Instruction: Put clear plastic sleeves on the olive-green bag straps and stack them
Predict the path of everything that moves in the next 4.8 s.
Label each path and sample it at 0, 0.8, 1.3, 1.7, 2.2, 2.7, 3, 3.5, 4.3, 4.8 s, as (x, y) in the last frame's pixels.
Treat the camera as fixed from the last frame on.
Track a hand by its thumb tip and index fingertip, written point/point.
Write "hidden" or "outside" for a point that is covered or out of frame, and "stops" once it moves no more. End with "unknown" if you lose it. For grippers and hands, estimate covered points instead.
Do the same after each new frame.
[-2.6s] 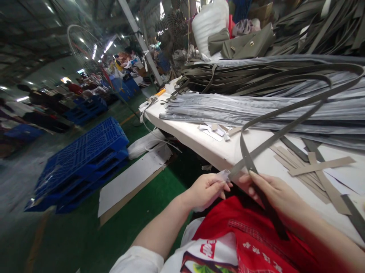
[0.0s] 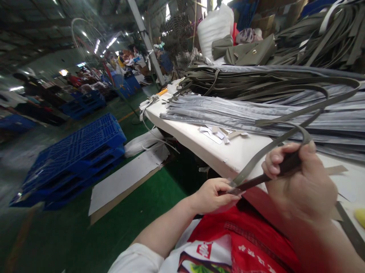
olive-green strap pair: (297, 127) (282, 122) (302, 119) (294, 117) (267, 125) (263, 121) (269, 116) (243, 136) (240, 141) (235, 145)
clear plastic sleeve: (233, 190) (206, 190) (208, 197) (206, 180) (205, 174) (213, 174) (215, 168) (212, 167) (221, 163) (219, 163)
left hand: (241, 200)/(242, 202) (223, 183)/(220, 167) (222, 172)/(227, 189) (212, 164)/(213, 177) (209, 156)/(208, 166) (224, 144)/(225, 159) (224, 147)/(226, 160) (220, 150)/(220, 163) (226, 146)/(227, 162) (224, 148)/(225, 162)
right hand: (307, 143)/(289, 151) (234, 173)/(227, 170) (225, 160)/(212, 168) (248, 122)/(234, 130) (212, 139)/(205, 153) (221, 134)/(208, 147) (251, 110)/(243, 113) (244, 115)/(236, 123) (259, 105)/(252, 122) (252, 110)/(249, 129)

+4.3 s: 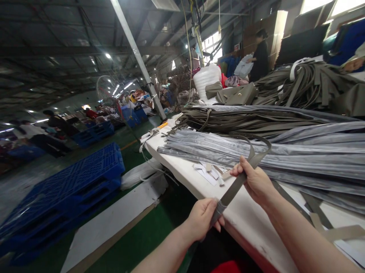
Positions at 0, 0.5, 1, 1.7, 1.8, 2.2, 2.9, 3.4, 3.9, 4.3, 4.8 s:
olive-green strap pair: (231, 193) (225, 196) (222, 190) (231, 184) (228, 184) (234, 181) (240, 160) (257, 160) (262, 160) (250, 178) (254, 175)
clear plastic sleeve: (213, 219) (211, 218) (208, 217) (222, 197) (220, 197) (222, 194) (212, 192) (228, 188) (233, 186) (225, 196) (229, 194)
left hand: (217, 198)/(221, 216) (216, 199)/(220, 214) (217, 186)/(223, 203) (230, 178)/(233, 196) (228, 179)/(230, 197) (231, 172)/(233, 190) (247, 136)/(249, 158) (270, 138)/(268, 159) (297, 123)/(290, 149) (279, 156)/(279, 175) (291, 135)/(289, 162)
right hand: (243, 155)/(241, 170) (237, 160)/(239, 178) (217, 177)/(205, 185) (231, 167)/(214, 178) (227, 170)/(212, 178) (256, 142)/(252, 162) (256, 106)/(236, 125) (280, 109)/(251, 132) (291, 105)/(251, 133) (316, 103)/(268, 128) (310, 101)/(263, 131)

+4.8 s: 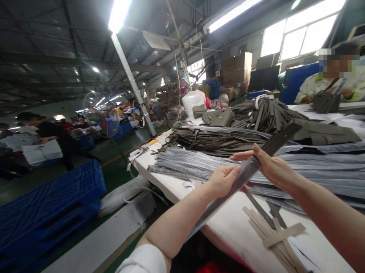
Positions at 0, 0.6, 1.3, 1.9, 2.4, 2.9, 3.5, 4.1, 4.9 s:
olive-green strap pair: (231, 191) (237, 187) (224, 198) (208, 210) (242, 211) (244, 159) (230, 166) stops
clear plastic sleeve: (214, 209) (218, 205) (217, 206) (206, 213) (242, 211) (237, 158) (228, 166) stops
left hand: (244, 166)/(248, 181) (254, 162)/(253, 180) (251, 158)/(249, 178) (214, 148)/(229, 159) (155, 143)/(161, 147) (156, 135)/(162, 137) (236, 208)/(228, 190) (234, 207)/(229, 191) (232, 207)/(228, 198)
right hand: (252, 146)/(233, 159) (283, 126)/(274, 123) (249, 152)/(241, 153) (200, 198)/(196, 203) unknown

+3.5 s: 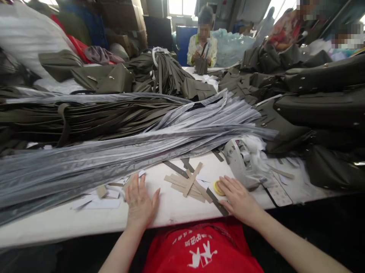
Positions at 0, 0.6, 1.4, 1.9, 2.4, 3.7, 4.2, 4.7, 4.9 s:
clear plastic sleeve: hidden (267, 161) (275, 169) (280, 177) (234, 184) outside outside outside outside
left hand: (157, 188)/(143, 175) (155, 188)/(146, 175) (154, 188)/(148, 181) (168, 191)/(168, 179) (228, 193)/(227, 203) outside outside outside outside
right hand: (224, 196)/(218, 184) (278, 170)/(275, 169) (284, 170)/(282, 172) (280, 194)/(275, 200) unknown

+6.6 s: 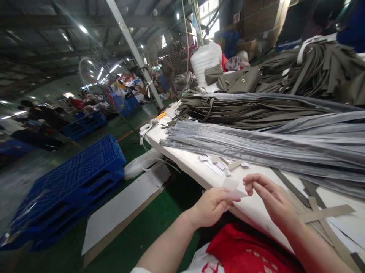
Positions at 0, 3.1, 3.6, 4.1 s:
clear plastic sleeve: (232, 191) (211, 174) (206, 183) (236, 269)
olive-green strap pair: hidden (304, 187) (327, 195) outside
left hand: (233, 200)/(244, 203) (209, 147)/(209, 150) (206, 159)/(207, 163) outside

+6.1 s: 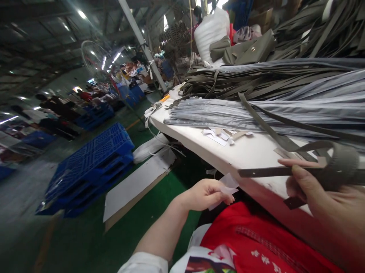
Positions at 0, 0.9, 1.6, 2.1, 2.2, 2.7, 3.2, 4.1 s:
clear plastic sleeve: (226, 187) (228, 208) (227, 206) (225, 210) (225, 210) (238, 200) (244, 208) (232, 193)
olive-green strap pair: (339, 161) (326, 192) (362, 173) (364, 175) outside outside (361, 169) (307, 188)
left hand: (231, 194)/(236, 207) (231, 208)/(232, 220) (241, 206)/(243, 211) (246, 212)/(244, 216) (246, 212)/(244, 216) (250, 224)/(248, 221) (251, 223)/(252, 233) (234, 190)/(243, 180)
right hand: (291, 172)/(281, 166) (245, 180)/(240, 185) unknown

